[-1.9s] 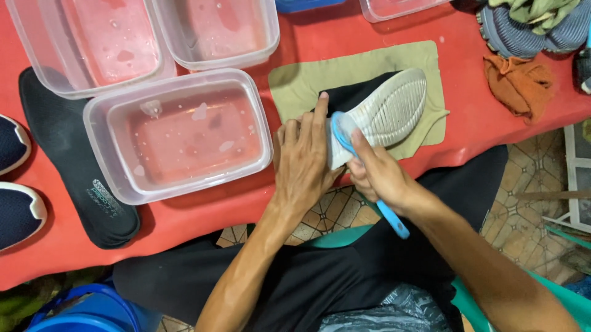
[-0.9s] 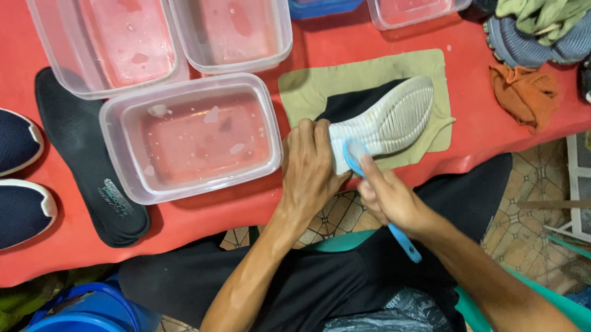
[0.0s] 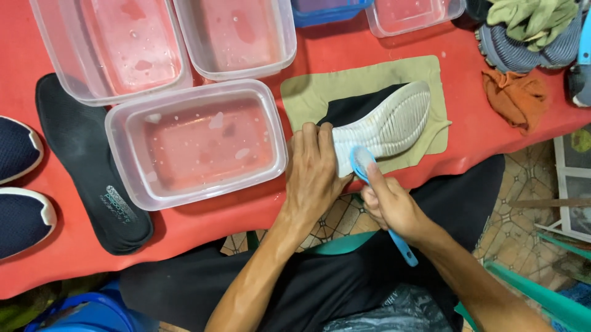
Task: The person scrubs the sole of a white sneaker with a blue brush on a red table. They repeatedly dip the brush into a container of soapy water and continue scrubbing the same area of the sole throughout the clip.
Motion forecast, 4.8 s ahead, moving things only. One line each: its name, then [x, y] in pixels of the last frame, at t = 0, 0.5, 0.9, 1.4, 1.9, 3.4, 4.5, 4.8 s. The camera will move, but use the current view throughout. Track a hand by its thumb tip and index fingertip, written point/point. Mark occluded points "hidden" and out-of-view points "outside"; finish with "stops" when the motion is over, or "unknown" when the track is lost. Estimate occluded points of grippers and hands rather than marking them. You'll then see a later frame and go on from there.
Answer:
blue scrub brush: [380, 202] [373, 181] [377, 202] [378, 184] [387, 193] [395, 192] [392, 183] [393, 189]
left hand: [344, 176]/[330, 127] [342, 175]/[334, 123] [342, 168]/[336, 128] [353, 166]/[334, 128] [348, 175]/[335, 126] [343, 178]/[338, 125] stops
right hand: [369, 162]/[383, 206] [370, 149]/[376, 190] [377, 176]/[380, 212] [377, 158]/[382, 193] [386, 169]/[390, 201] [391, 156]/[397, 195] [386, 141]/[391, 185] [387, 148]/[393, 192]

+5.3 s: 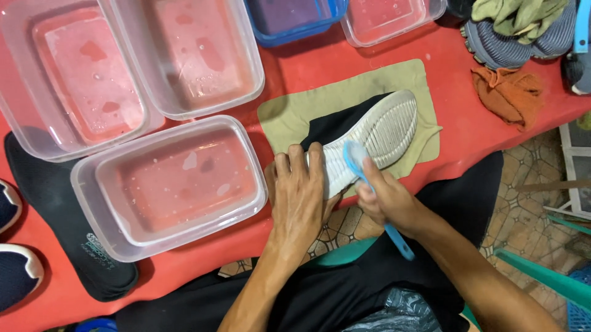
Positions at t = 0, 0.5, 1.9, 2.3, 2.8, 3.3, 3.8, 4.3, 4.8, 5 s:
blue scrub brush: [377, 197] [381, 214] [369, 209] [376, 220] [368, 209] [371, 209] [372, 224] [366, 200] [378, 215] [378, 210]
right hand: [366, 156]/[378, 201] [369, 176]/[383, 220] [361, 165]/[371, 216] [364, 180]/[378, 225] [350, 167]/[370, 209] [354, 165]/[374, 209] [356, 180]/[375, 227] [356, 162]/[367, 208] [372, 186]/[385, 222] [375, 182]/[382, 218]

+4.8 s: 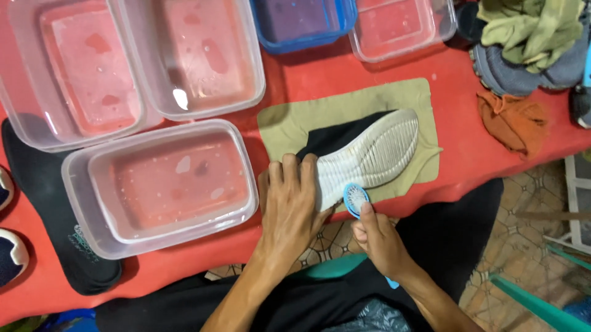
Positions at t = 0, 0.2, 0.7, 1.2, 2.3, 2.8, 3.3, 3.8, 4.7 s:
blue scrub brush: [370, 234] [371, 229] [367, 216] [372, 223] [379, 235] [371, 211] [380, 232] [370, 228] [367, 233]
left hand: [324, 208]/[312, 159] [325, 208]/[313, 158] [327, 210]/[312, 157] [343, 200]/[301, 153] [333, 206]/[310, 148] [333, 205]/[309, 148] [333, 205]/[310, 147] [334, 206]/[311, 147] [337, 200]/[308, 149]
right hand: [366, 204]/[376, 242] [369, 200]/[374, 237] [363, 188]/[369, 224] [368, 190]/[379, 225] [375, 197]/[381, 241] [366, 170]/[371, 215] [375, 188]/[377, 234] [366, 184]/[368, 235] [363, 191]/[369, 239]

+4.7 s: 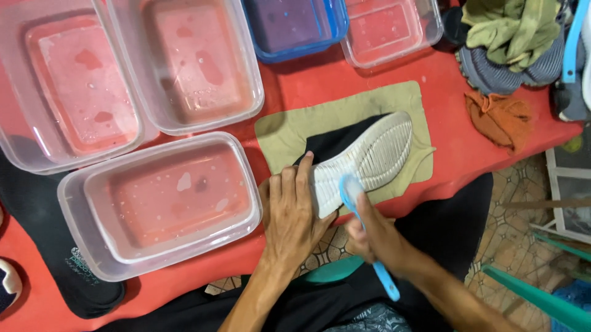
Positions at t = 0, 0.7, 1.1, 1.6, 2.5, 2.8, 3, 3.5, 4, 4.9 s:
blue scrub brush: [368, 235] [369, 234] [361, 221] [369, 242] [367, 236] [368, 236] [362, 231] [358, 221] [381, 251] [404, 226]
left hand: [337, 205]/[308, 155] [333, 207]/[308, 155] [335, 214]/[311, 166] [331, 211]/[313, 168] [331, 209]/[310, 165] [329, 212]/[310, 165] [328, 214]/[310, 166] [329, 211]/[310, 166] [327, 213]/[307, 165] [343, 206]/[308, 171]
right hand: [363, 194]/[370, 240] [361, 192]/[366, 241] [350, 182]/[358, 227] [354, 201]/[367, 246] [350, 192]/[364, 243] [355, 192]/[367, 243] [349, 185]/[358, 242] [346, 176]/[357, 226] [363, 209]/[380, 252] [403, 232]/[398, 232]

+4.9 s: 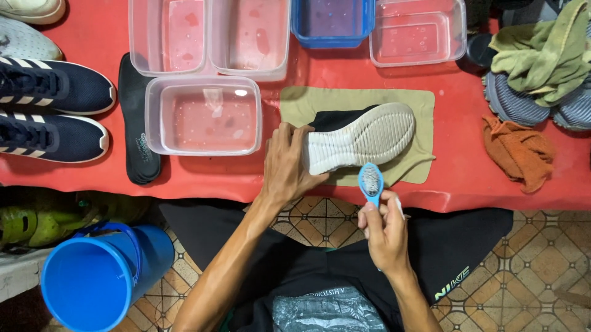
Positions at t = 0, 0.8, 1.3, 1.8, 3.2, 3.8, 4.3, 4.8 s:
blue scrub brush: [373, 201] [353, 189] [357, 201] [358, 190] [355, 200] [352, 199] [348, 204] [355, 186]
left hand: [330, 170]/[309, 130] [323, 173]/[314, 128] [320, 179]/[314, 130] stops
right hand: [370, 204]/[368, 205] [350, 178]/[349, 207] [353, 177]/[349, 211] [354, 164]/[352, 200] [354, 173]/[354, 206] [349, 171]/[350, 204] [346, 175]/[345, 208] [353, 157]/[353, 191]

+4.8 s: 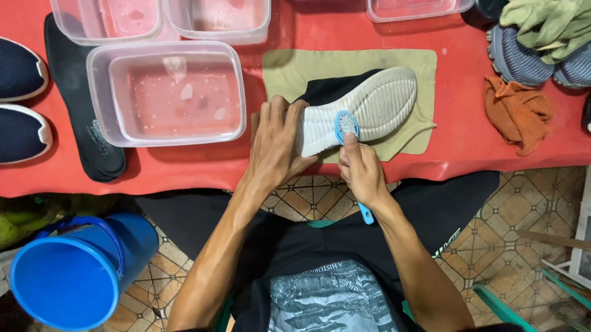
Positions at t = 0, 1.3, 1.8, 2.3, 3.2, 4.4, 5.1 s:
blue scrub brush: [355, 165] [357, 175] [351, 164] [355, 187] [349, 177] [355, 154] [341, 151]
right hand: [352, 133]/[352, 171] [352, 129]/[354, 172] [352, 117]/[347, 160] [356, 140]/[355, 183] [346, 131]/[348, 174] [355, 153]/[363, 134] [336, 149]/[342, 148]

